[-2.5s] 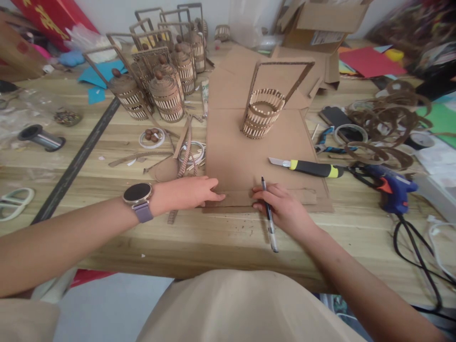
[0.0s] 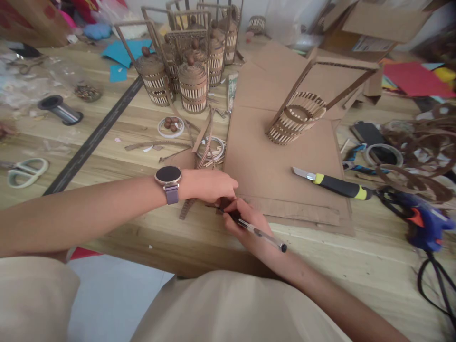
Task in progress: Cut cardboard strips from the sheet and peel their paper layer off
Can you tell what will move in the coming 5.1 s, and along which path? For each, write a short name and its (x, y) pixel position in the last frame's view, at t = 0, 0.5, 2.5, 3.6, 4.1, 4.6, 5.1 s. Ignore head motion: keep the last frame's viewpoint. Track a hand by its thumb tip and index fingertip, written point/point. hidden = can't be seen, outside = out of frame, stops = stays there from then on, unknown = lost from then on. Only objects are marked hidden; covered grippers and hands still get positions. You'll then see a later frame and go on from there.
black and clear pen: (256, 231) (251, 233) (302, 145) stops
long flat cardboard strip: (274, 208) (275, 208) (294, 179) stops
left hand: (220, 199)/(219, 204) (221, 201)/(222, 205) (265, 219)/(262, 213) (253, 215)/(257, 213) (249, 215)/(257, 211) (271, 223)/(273, 218) (322, 242)/(341, 241)

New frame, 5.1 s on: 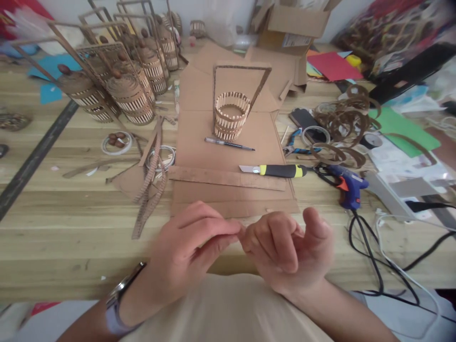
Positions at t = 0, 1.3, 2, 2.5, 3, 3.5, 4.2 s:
yellow and black utility knife: (274, 170) (279, 211) (272, 226) (271, 210) (259, 203) (254, 202) hidden
left hand: (230, 234)/(241, 229) (186, 230)/(171, 251) (209, 228)/(199, 232) (203, 210)/(203, 207) (226, 183)/(226, 172) (229, 186)/(231, 167) (229, 186)/(231, 167)
right hand: (311, 200)/(296, 265) (268, 185)/(262, 202) (262, 224)/(256, 206) (256, 212)/(260, 213) (243, 205)/(247, 202) (242, 205)/(244, 203) unknown

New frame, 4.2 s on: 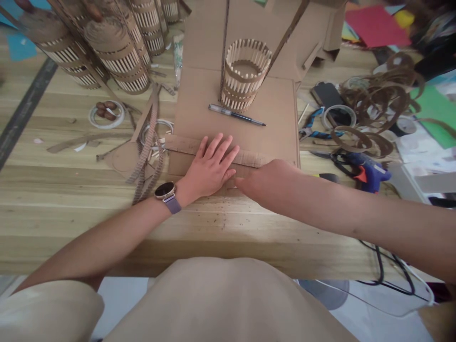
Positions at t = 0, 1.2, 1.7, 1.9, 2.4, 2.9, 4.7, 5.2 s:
yellow and black utility knife: hidden (277, 183) (279, 184) (278, 184) (281, 185) (285, 186) (305, 189) (315, 190)

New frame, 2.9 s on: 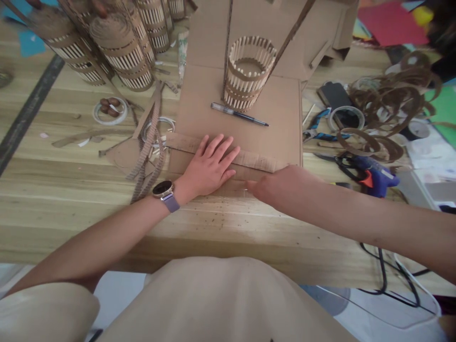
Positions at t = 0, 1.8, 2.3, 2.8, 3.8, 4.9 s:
yellow and black utility knife: (286, 188) (307, 192) (318, 193) (313, 193) (319, 196) (342, 199)
right hand: (272, 187)/(256, 191) (304, 191)/(279, 188) (317, 189)/(291, 188) (302, 192)/(277, 185) (313, 191)/(283, 187) (331, 198)/(331, 199)

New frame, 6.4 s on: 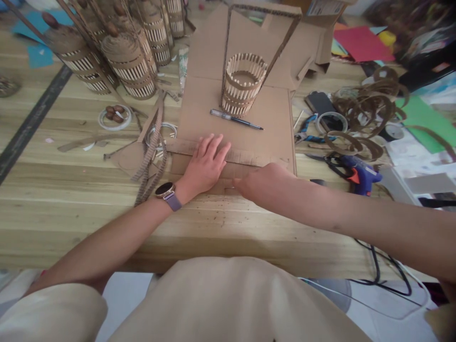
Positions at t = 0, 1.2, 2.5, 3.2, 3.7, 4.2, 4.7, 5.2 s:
yellow and black utility knife: (271, 186) (298, 190) (271, 187) (296, 190) (305, 191) (302, 193) (303, 194) (317, 193)
left hand: (223, 161)/(229, 145) (224, 162)/(229, 146) (224, 161)/(231, 146) (224, 162)/(230, 147) (252, 191)/(262, 183) (244, 189)/(262, 191) stops
right hand: (253, 185)/(242, 189) (301, 188)/(279, 189) (258, 187)/(241, 188) (302, 189)/(274, 186) (287, 192)/(284, 189) (294, 192)/(285, 191) (300, 190)/(281, 188) (310, 190)/(294, 190)

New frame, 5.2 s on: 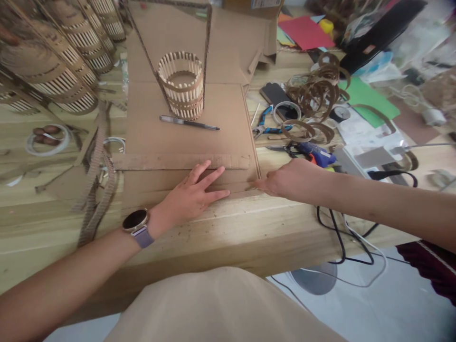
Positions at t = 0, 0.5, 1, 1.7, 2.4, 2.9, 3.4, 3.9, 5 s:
yellow and black utility knife: (278, 185) (292, 185) (299, 182) (268, 186) (293, 185) (295, 187) (312, 187) (268, 190) (237, 194)
left hand: (209, 195)/(227, 195) (207, 195)/(227, 194) (208, 194)/(227, 194) (209, 196)/(229, 194) (209, 196)/(227, 194) (205, 193)/(228, 194) (205, 194)/(228, 194) (207, 194)/(228, 194) (177, 169)/(189, 158)
right hand: (271, 184)/(259, 185) (278, 186)/(273, 184) (285, 184)/(282, 181) (259, 186)/(257, 187) (279, 187)/(274, 185) (279, 190)/(277, 187) (291, 186)/(288, 186) (257, 191)/(255, 189) (223, 195)/(224, 189)

